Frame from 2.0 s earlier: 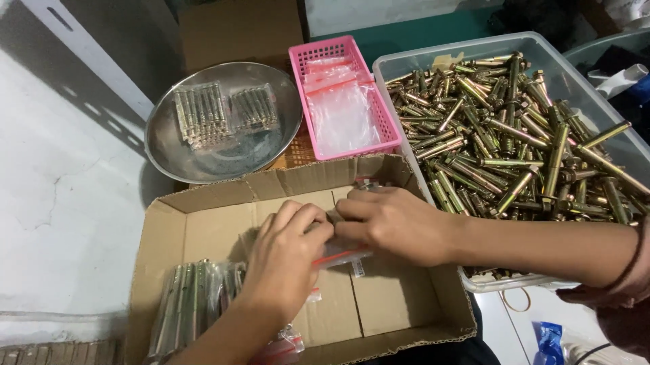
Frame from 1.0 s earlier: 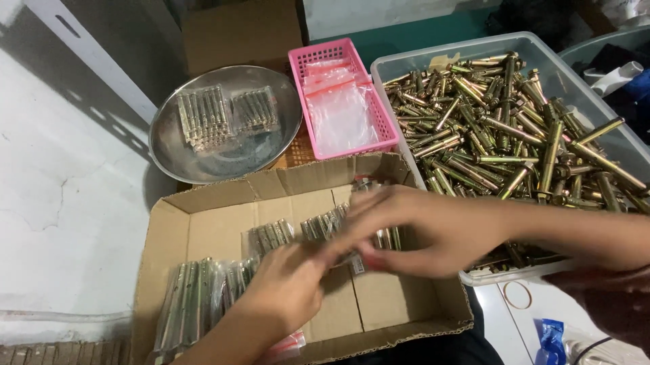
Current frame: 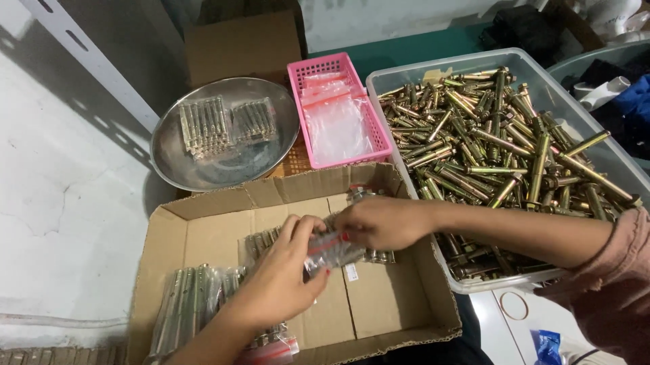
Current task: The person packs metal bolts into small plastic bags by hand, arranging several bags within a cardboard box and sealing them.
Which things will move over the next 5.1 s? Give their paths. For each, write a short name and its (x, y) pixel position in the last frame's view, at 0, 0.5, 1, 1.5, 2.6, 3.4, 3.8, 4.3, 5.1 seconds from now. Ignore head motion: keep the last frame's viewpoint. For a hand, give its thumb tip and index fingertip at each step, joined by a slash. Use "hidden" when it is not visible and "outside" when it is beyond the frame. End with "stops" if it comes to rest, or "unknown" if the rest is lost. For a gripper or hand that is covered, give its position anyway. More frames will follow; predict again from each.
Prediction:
small zip bag of bolts: (329, 246) (339, 225) (320, 218) (323, 215) (251, 103) (246, 105) (251, 116) (256, 115) (255, 112)
left hand: (327, 268)/(327, 234) (319, 245)/(328, 222) (312, 234)/(315, 209) (306, 223)/(296, 201) (242, 113)/(225, 100) (236, 119)/(236, 108) (242, 136)/(239, 115) (243, 127)/(253, 108) (257, 133)/(254, 125)
right hand: (349, 239)/(354, 252) (338, 205)/(338, 226) (339, 223)/(330, 209) (340, 209)/(330, 193) (279, 96)/(274, 81) (263, 106)/(262, 88) (268, 112)/(267, 98) (273, 112)/(270, 90) (253, 115)/(246, 102)

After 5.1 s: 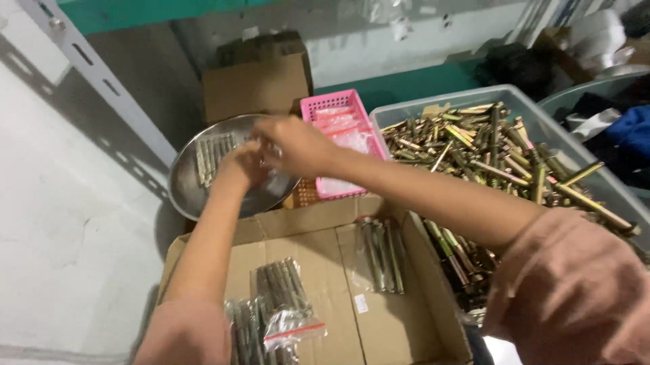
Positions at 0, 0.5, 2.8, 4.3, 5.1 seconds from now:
small zip bag of bolts: (285, 297) (289, 302) (283, 289) (312, 281) (312, 280)
left hand: (267, 167)/(264, 159) (283, 352)/(297, 298) (281, 323)/(284, 325) (314, 325)/(317, 275) (321, 348)/(323, 283)
right hand: (265, 154)/(259, 143) (360, 362)/outside (361, 363)/(318, 341) (373, 280)/(358, 279) (377, 297)/(328, 282)

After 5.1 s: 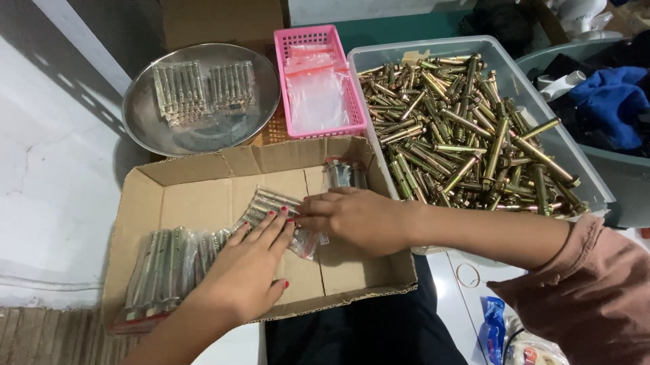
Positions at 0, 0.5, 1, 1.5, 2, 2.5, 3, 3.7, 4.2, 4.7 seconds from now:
small zip bag of bolts: (281, 220) (288, 223) (295, 224) (299, 218) (313, 210) (309, 187) (297, 189) (291, 195) (285, 200) (296, 201)
zip bag of long bolts: (345, 177) (345, 177) (345, 177) (345, 177) (345, 177) (345, 177) (345, 177) (345, 177) (340, 189) (360, 191)
left hand: (287, 280)/(291, 223) (281, 259)/(277, 217) (254, 228)/(288, 188) (285, 221)/(288, 201) (324, 208)/(329, 197) (320, 182)/(325, 167) (301, 167)/(306, 161) (290, 166)/(291, 162) (279, 173)/(281, 170) (287, 172)/(292, 166)
right hand: (342, 236)/(296, 220) (327, 220)/(297, 198) (324, 232)/(299, 195) (316, 211)/(312, 199) (309, 169)/(306, 158) (325, 182)/(321, 166) (325, 168)/(320, 171) (322, 166)/(323, 167) (342, 235)/(335, 221) (332, 228)/(330, 217)

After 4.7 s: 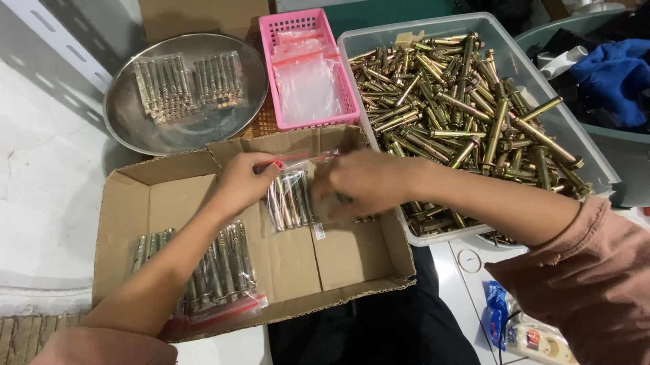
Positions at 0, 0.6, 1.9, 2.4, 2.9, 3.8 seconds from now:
left hand: (279, 166)/(284, 159) (284, 170)/(291, 167) (275, 171)/(277, 166) (279, 167)/(290, 163) (273, 162)/(285, 158) (208, 199)/(243, 214)
right hand: (327, 223)/(324, 210) (330, 171)/(328, 167) (303, 204)/(311, 180) (319, 229)/(305, 216) (306, 236)/(284, 223) (217, 252)/(198, 285)

